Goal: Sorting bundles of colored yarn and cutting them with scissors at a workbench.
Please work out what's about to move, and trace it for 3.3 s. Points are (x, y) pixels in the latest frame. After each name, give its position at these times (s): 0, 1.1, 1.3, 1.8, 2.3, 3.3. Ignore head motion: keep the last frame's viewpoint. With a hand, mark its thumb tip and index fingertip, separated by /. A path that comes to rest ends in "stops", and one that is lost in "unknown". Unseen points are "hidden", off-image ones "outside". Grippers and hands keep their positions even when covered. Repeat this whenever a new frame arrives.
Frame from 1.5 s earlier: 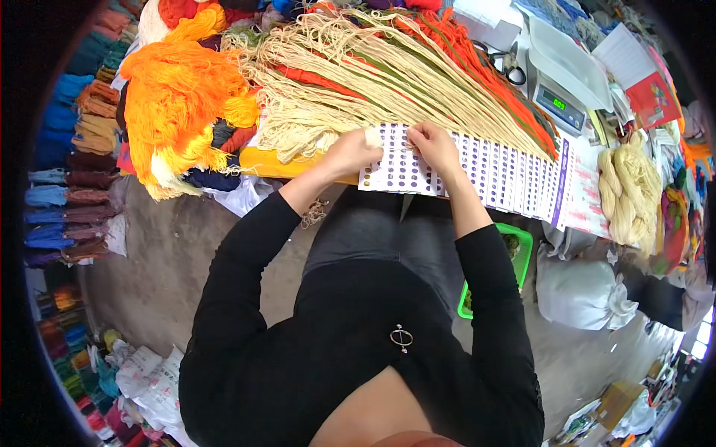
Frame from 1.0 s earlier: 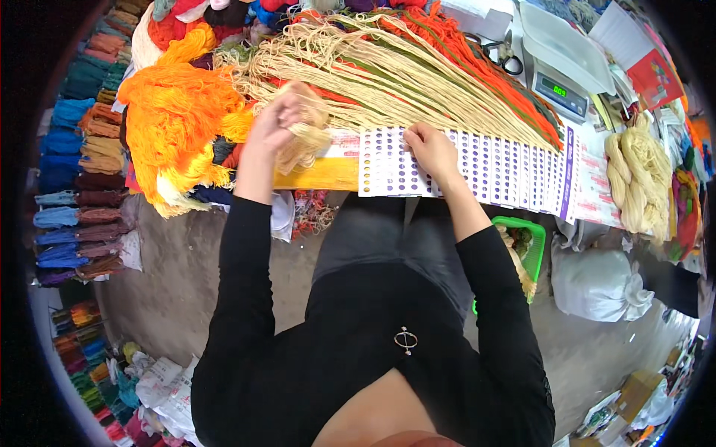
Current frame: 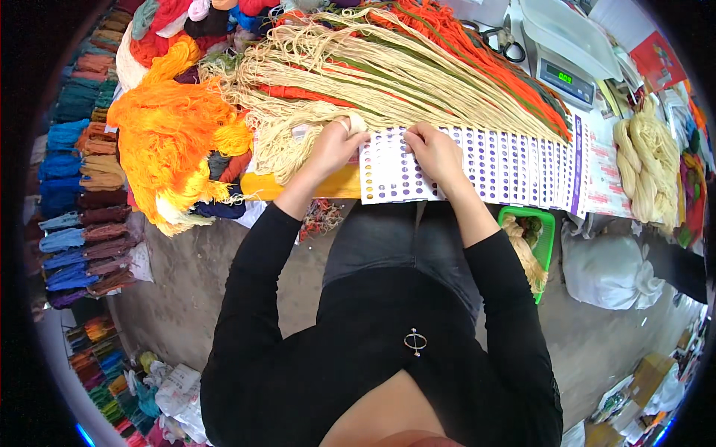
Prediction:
cream yarn bundle: (298, 134) (278, 127) (302, 129) (296, 128) (238, 123) (236, 112)
left hand: (368, 134)/(361, 133) (342, 110)/(340, 106) (384, 133)/(385, 129) (349, 121)/(350, 123) (166, 67)/(171, 65) (199, 88)/(231, 80)
right hand: (411, 135)/(410, 139) (411, 135)/(411, 139) (409, 137)/(409, 140) (410, 135)/(410, 140) (407, 135)/(407, 139) (400, 147)/(410, 132)

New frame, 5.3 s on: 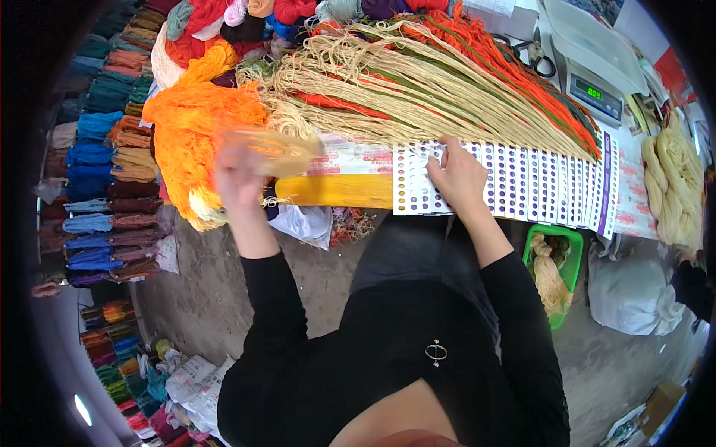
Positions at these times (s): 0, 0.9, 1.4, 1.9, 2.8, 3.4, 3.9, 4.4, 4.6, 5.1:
cream yarn bundle: (280, 145) (274, 123) (253, 127) (340, 151) (291, 141) (348, 150) (356, 148) (278, 136) (336, 157) (362, 151)
left hand: (235, 143)/(241, 136) (230, 85)/(235, 87) (200, 74)/(197, 71) (423, 146)/(422, 126) (289, 112)/(305, 109) (406, 130)/(442, 136) (372, 122)/(405, 127) (232, 114)/(249, 98) (396, 127)/(422, 138) (446, 145)/(451, 148)
right hand: (437, 159)/(446, 144) (435, 161)/(444, 146) (436, 161)/(445, 147) (436, 160)/(445, 147) (435, 156)/(443, 149) (429, 156)/(425, 160) (458, 146)/(453, 152) (658, 136)/(657, 129) (488, 143)/(487, 141) (460, 143)/(460, 149)

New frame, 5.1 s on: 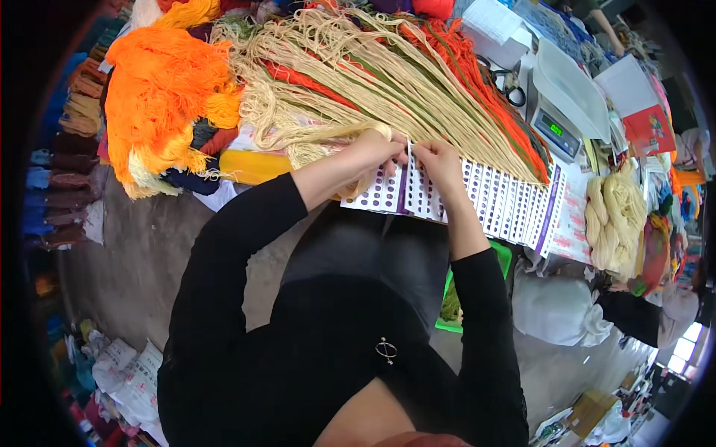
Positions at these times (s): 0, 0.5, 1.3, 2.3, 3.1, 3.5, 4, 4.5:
cream yarn bundle: (319, 136) (320, 134) (256, 101) (303, 128) (238, 95) (318, 137) (327, 133) (334, 136)
left hand: (405, 146)/(408, 150) (343, 82)/(359, 83) (288, 82)/(301, 84) (364, 109)/(388, 123) (174, 62)/(195, 42) (405, 145)/(413, 164) (422, 154)/(422, 162) (419, 173)/(422, 173)
right hand: (418, 147)/(416, 152) (416, 154)/(414, 158) (416, 150)/(410, 153) (402, 161)/(396, 171) (641, 217)/(636, 213) (432, 156)/(431, 163) (430, 152)/(429, 158) (430, 154)/(428, 158)

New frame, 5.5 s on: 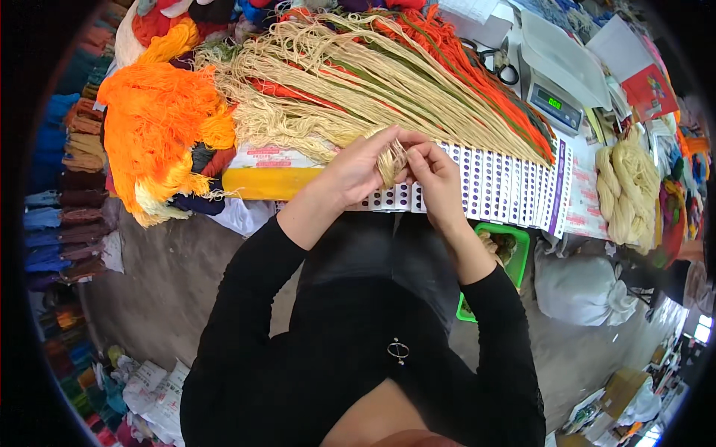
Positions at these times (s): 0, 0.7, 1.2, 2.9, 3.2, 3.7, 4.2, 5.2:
cream yarn bundle: (330, 136) (318, 146) (272, 116) (338, 113) (335, 143) (271, 118) (327, 142) (264, 100)
left hand: (395, 124)/(423, 139) (314, 101)/(325, 110) (326, 83)/(347, 83) (344, 60)/(347, 53) (427, 159)/(432, 161) (265, 69)/(274, 67) (400, 123)/(428, 138) (281, 63)/(301, 57)
right hand: (412, 152)/(406, 158) (556, 138)/(545, 130) (544, 135)/(545, 123) (434, 150)/(435, 155) (443, 146)/(441, 151) (443, 141)/(434, 145) (426, 147)/(414, 151) (626, 170)/(625, 156)

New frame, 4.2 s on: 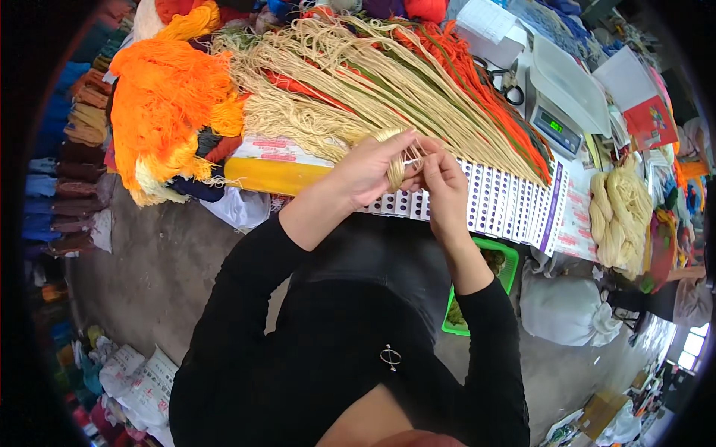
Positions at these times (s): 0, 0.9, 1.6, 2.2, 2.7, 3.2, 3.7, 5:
cream yarn bundle: (336, 141) (279, 92) (344, 139) (335, 118) (328, 113) (342, 140) (351, 138) (339, 138)
left hand: (408, 130)/(433, 146) (300, 58)/(320, 55) (443, 160)/(443, 161) (402, 77)/(417, 84) (322, 65)/(330, 69) (422, 138)/(446, 155) (417, 124)/(441, 139) (455, 163)/(458, 166)
right hand: (430, 155)/(417, 158) (618, 191)/(618, 179) (455, 162)/(451, 165) (449, 163)/(449, 166) (446, 158)/(440, 165) (420, 164)/(414, 165) (448, 162)/(437, 171) (464, 162)/(460, 167)

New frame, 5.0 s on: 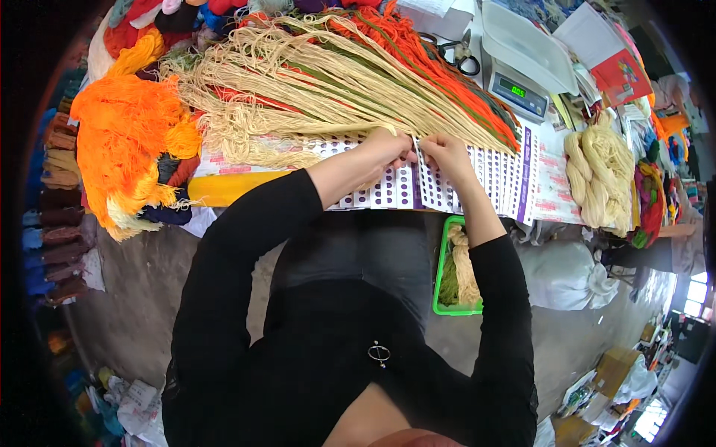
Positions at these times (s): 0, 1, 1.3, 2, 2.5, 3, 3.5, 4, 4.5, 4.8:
cream yarn bundle: (291, 140) (251, 128) (295, 147) (240, 127) (303, 148) (306, 133) (314, 140) (272, 119) (317, 136) (307, 138)
left hand: (414, 145)/(417, 148) (222, 63)/(228, 63) (384, 121)/(408, 131) (175, 89)/(185, 77) (411, 135)/(421, 154) (422, 143)/(423, 147) (413, 138)/(408, 144) (333, 97)/(355, 101) (394, 110)/(426, 125) (359, 104)/(375, 118)
right hand: (424, 143)/(421, 148) (427, 140)/(420, 147) (388, 147)/(381, 148) (639, 193)/(634, 191) (437, 147)/(436, 153) (433, 146)/(432, 151) (434, 148)/(433, 155) (420, 146)/(413, 146) (422, 142)/(413, 149) (474, 136)/(461, 135)

